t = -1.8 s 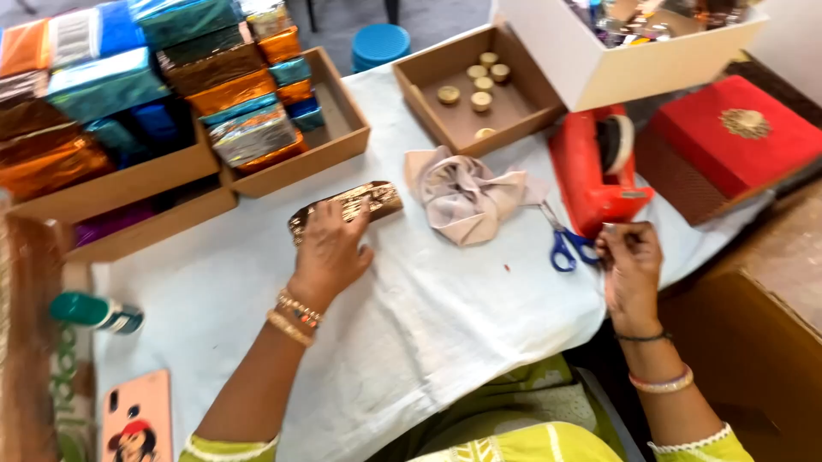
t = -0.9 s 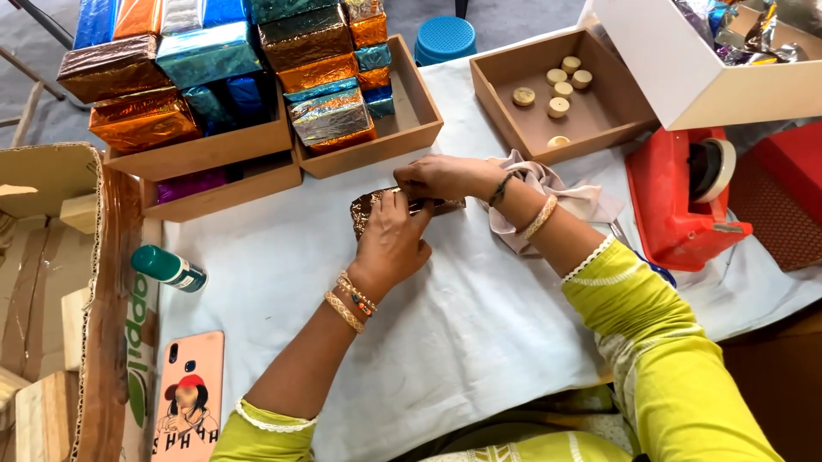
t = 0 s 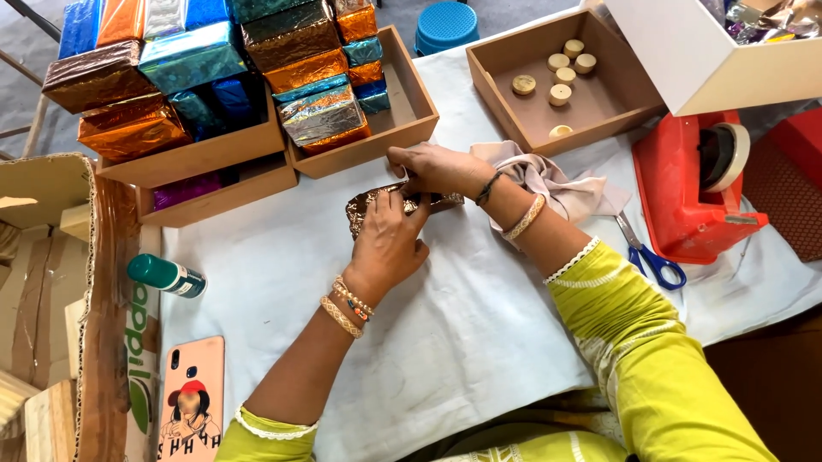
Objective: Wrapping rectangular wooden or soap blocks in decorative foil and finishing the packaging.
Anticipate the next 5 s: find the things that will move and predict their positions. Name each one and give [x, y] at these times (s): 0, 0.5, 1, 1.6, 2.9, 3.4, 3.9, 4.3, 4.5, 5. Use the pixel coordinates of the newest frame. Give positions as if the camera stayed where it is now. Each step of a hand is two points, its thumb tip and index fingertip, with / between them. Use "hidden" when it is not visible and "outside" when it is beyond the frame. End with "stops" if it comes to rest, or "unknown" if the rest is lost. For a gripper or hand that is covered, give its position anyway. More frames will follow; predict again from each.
block wrapped in bronze foil: [403, 203] [405, 203] [405, 199] [411, 201] [372, 164] [373, 182] [375, 188] [378, 194] stops
left hand: [416, 241]/[424, 195] [414, 242]/[422, 190] [413, 236]/[401, 193] [397, 223]/[386, 213] [384, 187]/[347, 148] [374, 183]/[362, 159] [371, 184]/[365, 161] [373, 177]/[366, 168] stops
right hand: [405, 195]/[400, 173] [413, 183]/[415, 170] [408, 167]/[415, 156] [412, 181]/[413, 178] [388, 187]/[372, 147] [393, 202]/[370, 171] [387, 182]/[390, 159] [387, 167]/[388, 146] [377, 183]/[377, 159] [377, 153]/[378, 132]

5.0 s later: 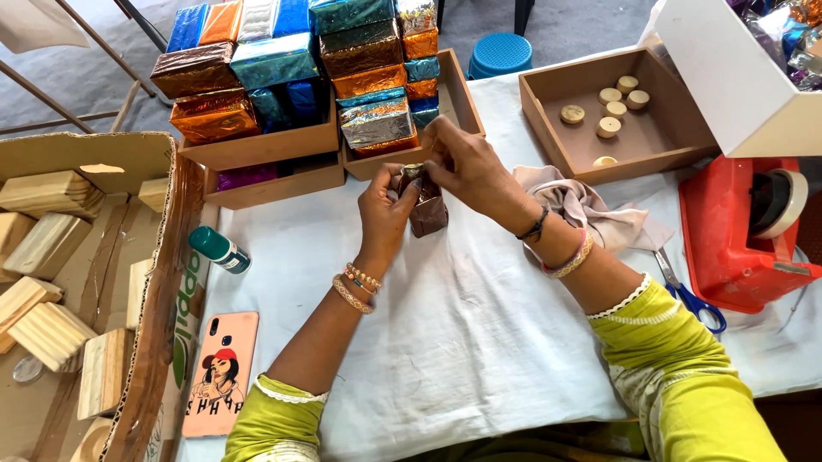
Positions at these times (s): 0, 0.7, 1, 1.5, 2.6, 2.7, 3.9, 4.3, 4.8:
left hand: [417, 183]/[412, 173] [417, 181]/[414, 176] [410, 178]/[415, 179] [409, 195]/[400, 192] [418, 197]/[407, 173] [417, 198]/[412, 176] [426, 199]/[421, 181] [427, 200]/[417, 181] [427, 211]/[420, 184]
right hand: [428, 162]/[432, 143] [424, 193]/[423, 162] [423, 194]/[423, 167] [425, 191]/[415, 156] [422, 191]/[415, 161] [426, 188]/[415, 160] [426, 188]/[423, 180] [438, 204]/[427, 191] [433, 205]/[427, 195]

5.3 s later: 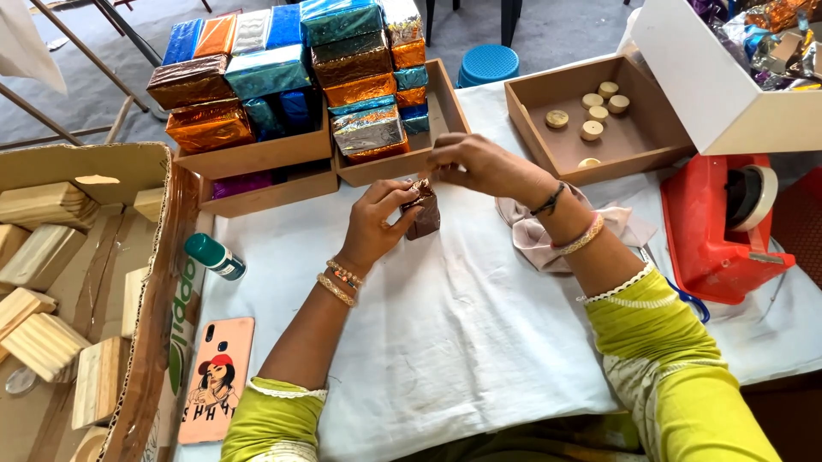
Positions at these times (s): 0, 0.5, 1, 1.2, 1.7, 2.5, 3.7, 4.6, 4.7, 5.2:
right hand: [431, 181]/[423, 174] [517, 156]/[514, 146] [792, 233]/[791, 228] [766, 228]/[767, 232] [781, 225]/[779, 231] [742, 271]/[740, 274] [424, 178]/[438, 182] [422, 182]/[447, 182] [423, 183]/[447, 183] [428, 185]/[451, 194]

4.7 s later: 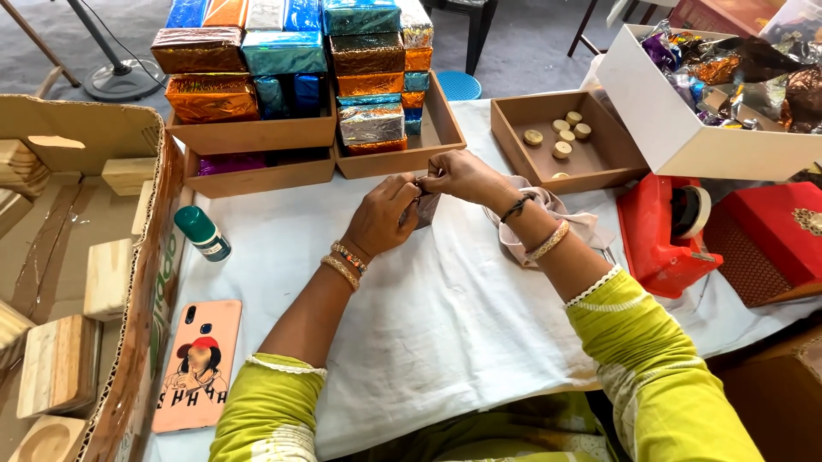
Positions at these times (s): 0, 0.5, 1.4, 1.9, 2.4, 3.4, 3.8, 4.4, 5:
left hand: [415, 204]/[416, 192] [413, 203]/[414, 190] [414, 203]/[422, 185] [415, 203]/[419, 187] [416, 201]/[417, 189] [416, 203]/[426, 180] stops
right hand: [419, 182]/[441, 185] [425, 184]/[444, 196] [454, 164]/[448, 188] [421, 178]/[439, 189] [421, 179]/[440, 184] [439, 171]/[441, 189] [440, 177]/[441, 193] [459, 189]/[440, 196] [454, 193]/[440, 200]

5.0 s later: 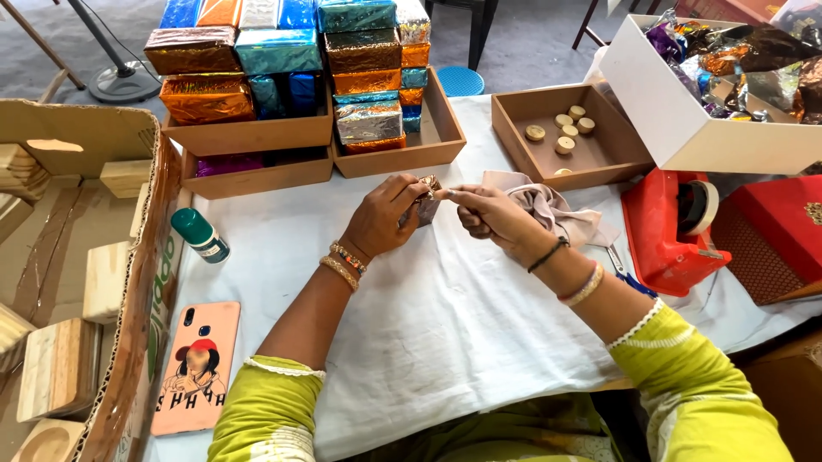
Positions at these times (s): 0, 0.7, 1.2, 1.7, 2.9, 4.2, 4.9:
block wrapped in bronze foil: [426, 201] [424, 202] [427, 195] [424, 198] [434, 186] [432, 194] [423, 193]
left hand: [416, 205]/[425, 187] [413, 203]/[421, 184] [429, 194]/[420, 185] [436, 201]/[423, 160] [402, 174]/[408, 160] [431, 203]/[422, 173] [424, 182]/[418, 173]
right hand: [452, 194]/[439, 200] [428, 193]/[428, 174] [429, 202]/[432, 173] [444, 198]/[432, 172] [454, 171]/[451, 151] [429, 167]/[418, 141] [432, 164]/[430, 145]

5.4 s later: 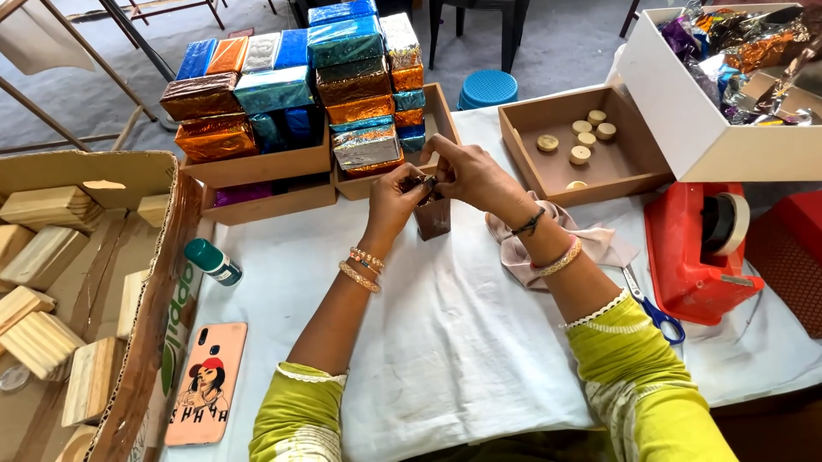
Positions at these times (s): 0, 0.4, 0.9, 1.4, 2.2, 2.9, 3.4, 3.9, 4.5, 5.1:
left hand: [430, 184]/[426, 181] [421, 174]/[422, 172] [418, 196]/[400, 194] [423, 189]/[414, 185] [423, 190]/[427, 186] [421, 189]/[420, 168] [423, 187]/[417, 170] [424, 186]/[416, 175] [419, 192]/[412, 190] [430, 211]/[429, 184]
right hand: [438, 187]/[428, 158] [431, 186]/[428, 166] [430, 191]/[421, 171] [428, 189]/[421, 166] [430, 175]/[424, 170] [437, 182]/[429, 172] [436, 183]/[430, 167] [431, 188]/[427, 175] [428, 202]/[425, 193] [439, 197]/[419, 186]

